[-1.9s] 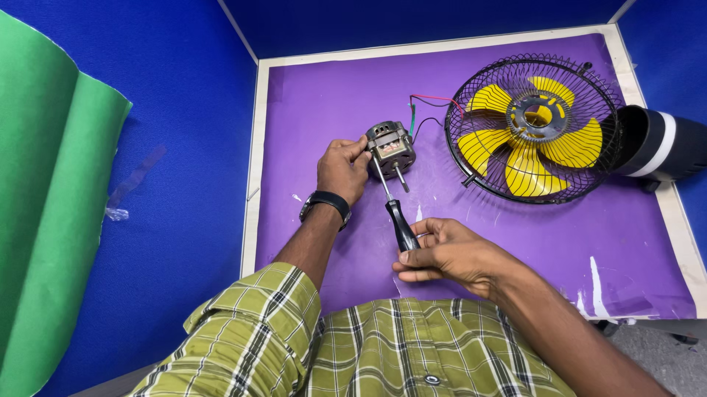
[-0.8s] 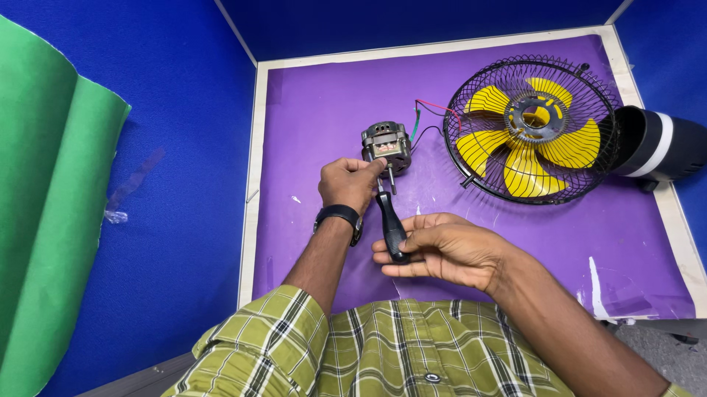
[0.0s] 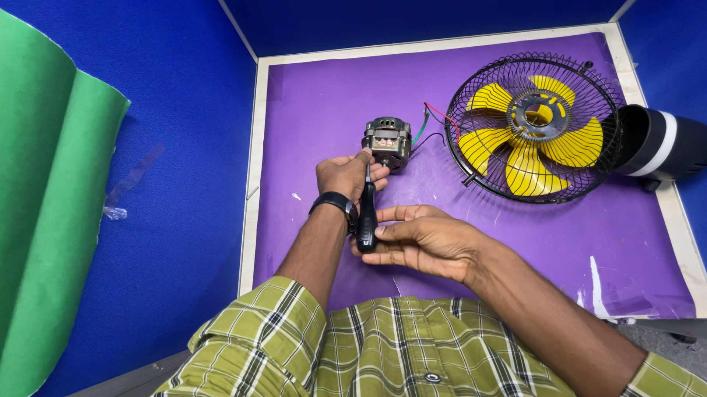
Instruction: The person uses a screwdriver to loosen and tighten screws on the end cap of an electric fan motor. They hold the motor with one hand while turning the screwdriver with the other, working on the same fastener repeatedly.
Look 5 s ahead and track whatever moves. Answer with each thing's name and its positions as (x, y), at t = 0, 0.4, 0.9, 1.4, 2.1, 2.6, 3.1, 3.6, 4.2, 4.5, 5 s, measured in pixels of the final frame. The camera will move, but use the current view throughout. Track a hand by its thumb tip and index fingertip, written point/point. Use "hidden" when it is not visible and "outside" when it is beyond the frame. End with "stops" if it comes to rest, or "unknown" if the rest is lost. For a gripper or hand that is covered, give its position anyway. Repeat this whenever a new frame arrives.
black-handled screwdriver: (368, 201) (365, 199) (364, 197) (377, 201) (392, 202) (392, 206) (391, 207) (390, 208) (386, 210) (390, 205) (390, 202)
left hand: (367, 146)/(373, 159) (373, 159)/(367, 167) (364, 157)/(361, 165) (368, 154)/(372, 126) (370, 159)/(367, 132) (374, 164)/(367, 137) stops
right hand: (382, 230)/(367, 225) (375, 221)/(366, 224) (368, 221)/(363, 225) (391, 241)/(374, 239) (400, 237)/(388, 235) (407, 242)/(389, 236) (404, 241)/(390, 236) (407, 247)/(390, 241) (402, 246)/(388, 244) (396, 234)/(390, 233) (402, 230)/(394, 234)

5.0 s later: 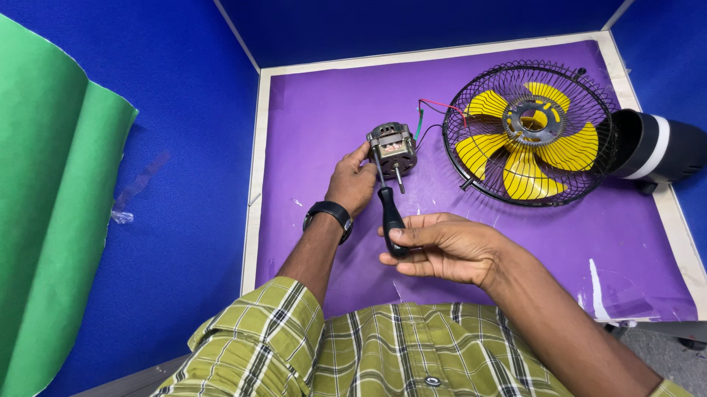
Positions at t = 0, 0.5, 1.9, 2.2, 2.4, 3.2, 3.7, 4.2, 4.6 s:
right hand: (400, 231)/(392, 235) (401, 243)/(389, 245) (413, 226)/(405, 229) (402, 232)/(392, 231) (408, 222)/(394, 223) (408, 220)/(396, 222) (394, 226)/(389, 222) (390, 222)/(390, 221) (394, 215)/(380, 217)

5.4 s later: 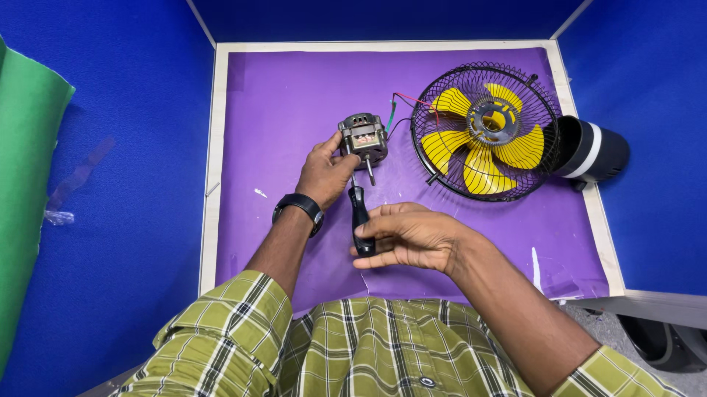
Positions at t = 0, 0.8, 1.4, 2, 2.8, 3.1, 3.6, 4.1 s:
right hand: (361, 229)/(361, 228) (356, 237)/(352, 235) (358, 240)/(348, 236) (359, 239)/(355, 233) (366, 233)/(359, 229) (358, 238)/(350, 230) (372, 229)/(359, 232) (375, 232)/(360, 232)

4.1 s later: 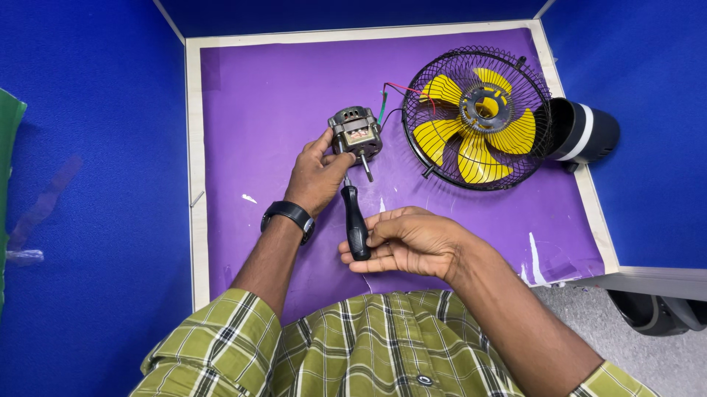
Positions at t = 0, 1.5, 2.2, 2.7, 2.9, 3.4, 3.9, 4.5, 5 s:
black-handled screwdriver: (352, 204) (359, 199) (348, 197) (352, 196) (351, 196) (348, 193) (343, 193) stops
right hand: (372, 237)/(356, 236) (367, 222)/(361, 221) (361, 229)/(348, 225) (365, 228)/(350, 227) (361, 235)/(349, 229) (362, 227)/(345, 220) (358, 221)/(342, 223) (363, 227)/(344, 226) (356, 220)/(349, 227)

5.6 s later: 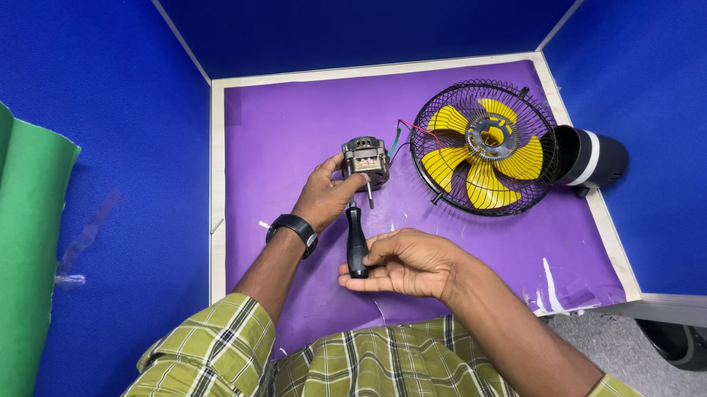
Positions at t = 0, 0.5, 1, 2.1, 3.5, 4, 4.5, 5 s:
black-handled screwdriver: (355, 223) (353, 223) (364, 225) (374, 228) stops
right hand: (368, 251)/(371, 254) (368, 244)/(361, 249) (374, 247)/(371, 253) (376, 260)/(369, 255) (384, 266)/(379, 261) (391, 256)/(377, 259) (397, 256)/(383, 255) (390, 256)/(378, 255)

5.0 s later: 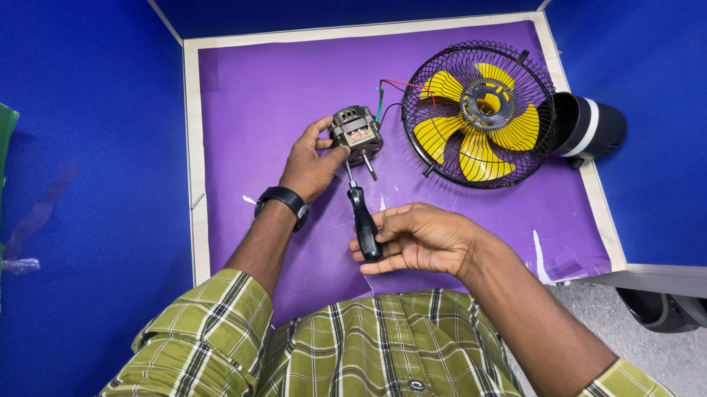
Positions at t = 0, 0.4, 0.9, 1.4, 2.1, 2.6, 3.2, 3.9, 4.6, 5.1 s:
black-handled screwdriver: (359, 204) (363, 202) (364, 201) (363, 200) (378, 194) (379, 197) (376, 202) (365, 204) (359, 204) (356, 196)
left hand: (345, 151)/(331, 119) (345, 150)/(332, 119) (345, 150)/(331, 119) (345, 149)/(331, 119) (337, 153)/(330, 119) (336, 146)/(323, 128) (337, 123)/(331, 137) (330, 133)/(331, 136) (333, 146)/(329, 136) (346, 146)/(334, 156)
right hand: (381, 232)/(368, 232) (366, 233)/(364, 234) (364, 238)/(361, 230) (365, 230)/(365, 224) (388, 211)/(378, 214) (370, 225)/(381, 217) (375, 240)/(379, 231) (361, 235)/(361, 231) (371, 236)/(366, 225) (376, 219)/(359, 215)

